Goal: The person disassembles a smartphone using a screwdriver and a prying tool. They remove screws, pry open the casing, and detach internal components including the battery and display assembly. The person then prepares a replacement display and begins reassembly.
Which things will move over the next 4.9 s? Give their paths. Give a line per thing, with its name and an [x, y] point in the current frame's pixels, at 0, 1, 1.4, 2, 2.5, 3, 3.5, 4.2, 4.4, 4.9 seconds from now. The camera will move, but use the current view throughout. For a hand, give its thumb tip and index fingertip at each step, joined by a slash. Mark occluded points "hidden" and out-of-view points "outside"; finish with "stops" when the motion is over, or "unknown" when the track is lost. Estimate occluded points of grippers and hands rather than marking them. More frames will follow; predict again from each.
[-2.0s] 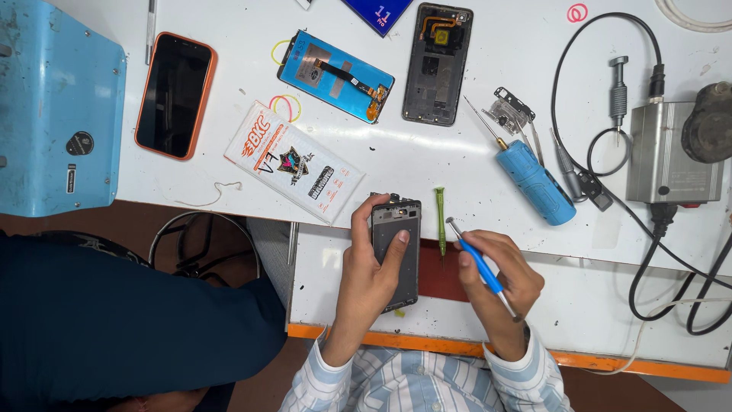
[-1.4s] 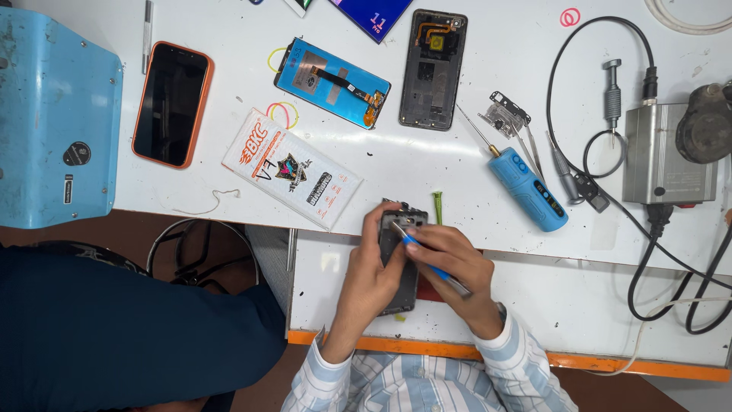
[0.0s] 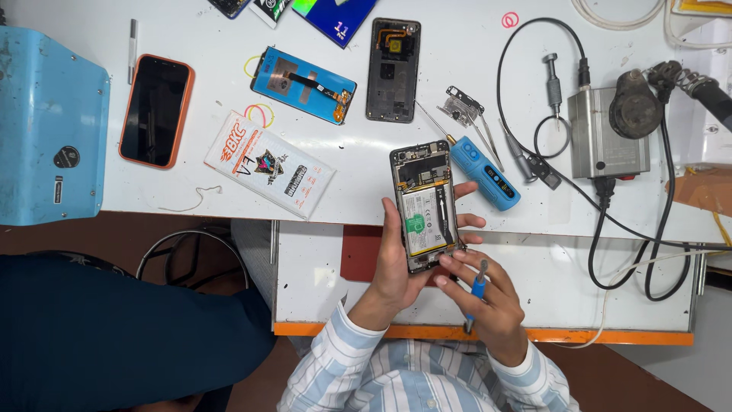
dark gray phone chassis with battery: [426, 206] [427, 207] [437, 208] [426, 206] [427, 210] [414, 212] [412, 213] [376, 189] [362, 187] [365, 186]
blue-handled metal pry tool: [476, 295] [497, 306] [509, 305] [494, 297] [489, 295] [467, 294] [473, 282] [477, 243] [461, 260] [456, 235]
left hand: [380, 200]/[449, 175] [391, 197]/[452, 174] [405, 187]/[457, 175] [398, 195]/[451, 179] [399, 210]/[444, 177] [384, 217]/[423, 176] [404, 215]/[431, 187] [351, 197]/[395, 178] [341, 189]/[386, 175] [347, 187]/[374, 170]
right hand: [438, 290]/[437, 277] [452, 294]/[459, 292] [465, 300]/[471, 297] [453, 291]/[460, 284] [447, 278]/[456, 275] [435, 280]/[437, 272] [440, 270]/[449, 259] [479, 241]/[448, 225] [458, 251]/[443, 235] [444, 229]/[449, 215]

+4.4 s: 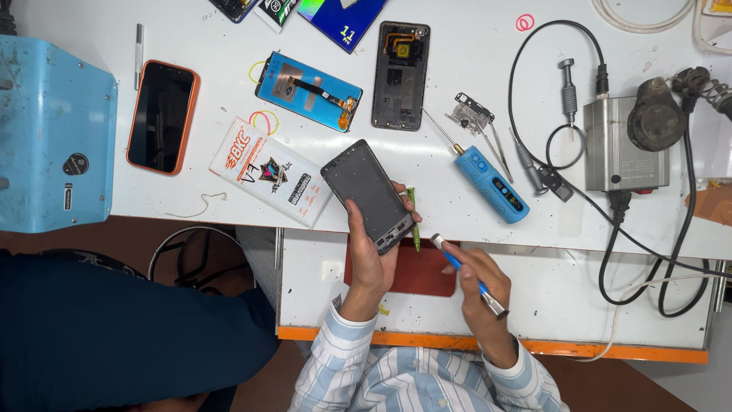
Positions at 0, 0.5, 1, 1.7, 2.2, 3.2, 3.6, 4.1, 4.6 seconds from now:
dark gray phone chassis with battery: [367, 197] [370, 196] [341, 186] [370, 182] [370, 181] [391, 181] [391, 178] [394, 177] [398, 177]
blue-handled metal pry tool: [468, 275] [464, 249] [423, 237] [477, 278] [476, 288] [468, 273] [447, 260] stops
green tweezers: [414, 217] [414, 217] [402, 209] [468, 157] stops
left hand: [345, 200]/[392, 185] [351, 198]/[381, 179] [346, 186]/[351, 169] [372, 181]/[388, 171] [375, 181]/[389, 171] [396, 179]/[405, 164] [397, 176]/[403, 159] [399, 176]/[401, 158] [403, 175]/[406, 161]
right hand: [465, 265]/[450, 246] [451, 242]/[457, 228] [406, 246]/[410, 228] [462, 266]/[461, 264] [464, 277]/[461, 271] [462, 267]/[464, 253] [435, 248]/[439, 233] stops

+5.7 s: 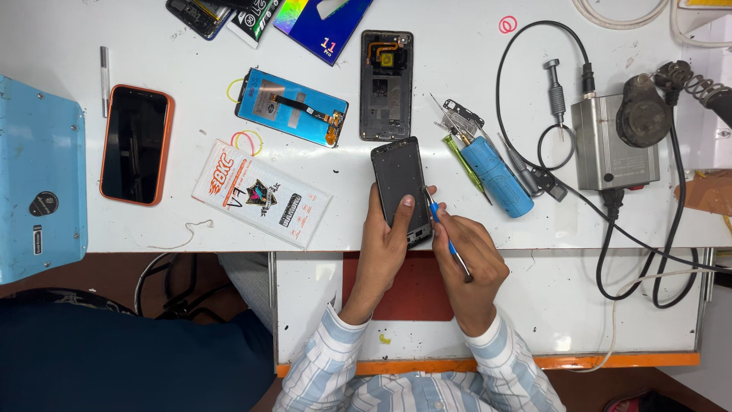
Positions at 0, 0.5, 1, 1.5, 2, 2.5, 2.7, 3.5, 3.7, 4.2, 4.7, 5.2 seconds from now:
dark gray phone chassis with battery: [403, 192] [410, 195] [411, 196] [411, 196] [412, 198] [422, 205] [418, 203] [393, 268] [391, 266] [388, 262] stops
blue-handled metal pry tool: [448, 237] [466, 243] [460, 237] [458, 236] [458, 239] [471, 207] [471, 203] [481, 256] [484, 260] [476, 260] [463, 248] [462, 252]
left hand: [408, 193]/[410, 175] [414, 201]/[417, 188] [420, 204]/[421, 195] [420, 202]/[420, 196] [419, 202]/[421, 195] [428, 211]/[426, 199] [430, 210]/[431, 197] [399, 274]/[389, 217] [395, 273]/[390, 216] [390, 271]/[390, 212] stops
right hand: [441, 230]/[444, 210] [454, 232]/[453, 220] [448, 226]/[451, 209] [447, 222]/[448, 206] [449, 221]/[451, 203] [459, 192]/[461, 176] [464, 193]/[466, 176] [461, 252]/[461, 234] [460, 252]/[462, 239] [449, 254]/[452, 239] [438, 243]/[438, 230] [438, 246]/[438, 232]

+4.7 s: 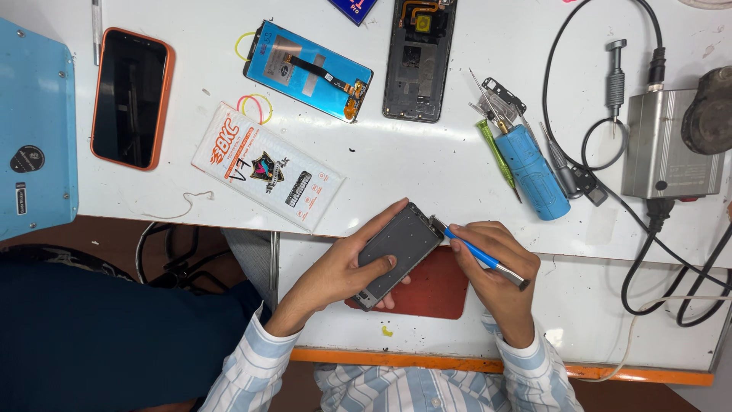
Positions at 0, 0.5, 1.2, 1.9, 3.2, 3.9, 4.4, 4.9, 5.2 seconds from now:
dark gray phone chassis with battery: [396, 255] [396, 257] [393, 260] [390, 258] [392, 257] [392, 256] [396, 258] [398, 258] [423, 274]
blue-handled metal pry tool: [480, 254] [479, 257] [465, 248] [439, 253] [422, 263] [428, 255] [409, 278] [471, 245] [506, 244]
left hand: [394, 266]/[403, 203] [393, 267]/[406, 205] [391, 269]/[404, 205] [393, 267]/[400, 202] [395, 264]/[398, 198] [396, 263]/[396, 200] [395, 265]/[398, 199] [397, 268]/[397, 204] [419, 290]/[430, 225]
right hand: [453, 245]/[455, 230] [453, 248]/[454, 232] [441, 240]/[442, 223] [418, 242]/[417, 225] [402, 246]/[403, 231] [400, 248]/[402, 233] [391, 260]/[393, 247] [449, 230]/[451, 212] [478, 246]/[481, 213]

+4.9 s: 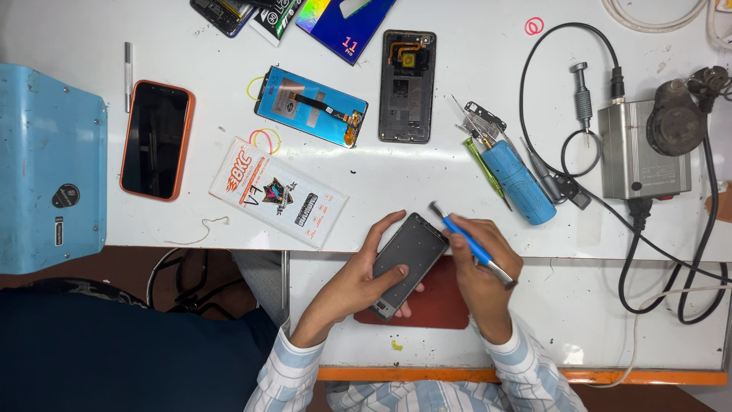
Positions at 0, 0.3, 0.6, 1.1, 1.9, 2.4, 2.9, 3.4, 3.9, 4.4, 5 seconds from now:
dark gray phone chassis with battery: [406, 264] [431, 275] [467, 295] [461, 244] [410, 220] stops
blue-handled metal pry tool: [472, 246] [504, 242] [544, 273] [537, 276] [489, 295] [485, 291] [481, 294] [485, 297] [450, 327] [482, 287] [472, 279]
left hand: [406, 273]/[402, 215] [428, 290]/[434, 231] [444, 283]/[476, 256] [411, 281]/[428, 229] [414, 215]/[402, 205] stops
right hand: [451, 234]/[451, 218] [479, 245]/[479, 217] [505, 277]/[522, 243] [498, 275]/[534, 239] [473, 279]/[477, 271] [473, 274]/[476, 270] [468, 280]/[470, 276] [471, 282]/[468, 281] [444, 310]/[443, 309] [469, 268]/[470, 268] [457, 258]/[459, 258]

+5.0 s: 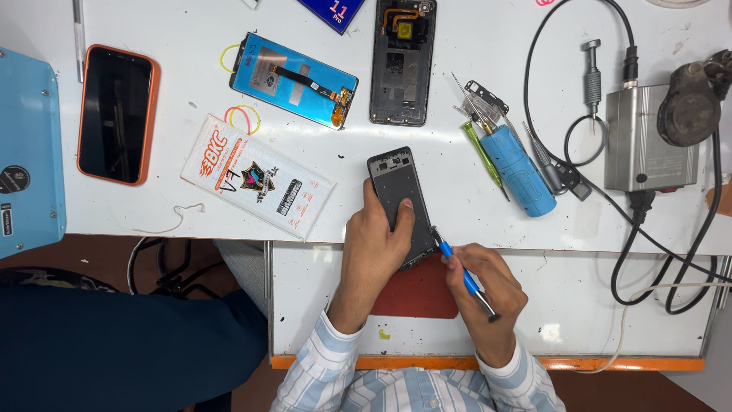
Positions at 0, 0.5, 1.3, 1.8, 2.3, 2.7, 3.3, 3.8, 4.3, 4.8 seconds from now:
dark gray phone chassis with battery: [401, 208] [404, 210] [410, 214] [410, 215] [411, 215] [412, 217] [415, 230] [415, 234] [426, 254] [450, 323]
blue-handled metal pry tool: [464, 274] [456, 243] [436, 203] [448, 203] [432, 203] [442, 199] [489, 218] [463, 216] [542, 234] [534, 274]
left hand: [404, 203]/[388, 192] [407, 205]/[386, 188] [416, 208]/[393, 193] [415, 212]/[388, 189] [417, 214]/[391, 194] [415, 215]/[394, 198] [418, 230]/[400, 163] [420, 234]/[405, 167] [439, 254]/[427, 173] [428, 314]/[458, 233]
right hand: [450, 252]/[451, 251] [441, 223]/[445, 222] [425, 197]/[429, 186] [432, 193]/[437, 181] [412, 199]/[416, 184] [429, 187]/[431, 177] [472, 204]/[472, 197] [439, 200]/[438, 191] [537, 235]/[524, 213] [507, 278]/[503, 249]

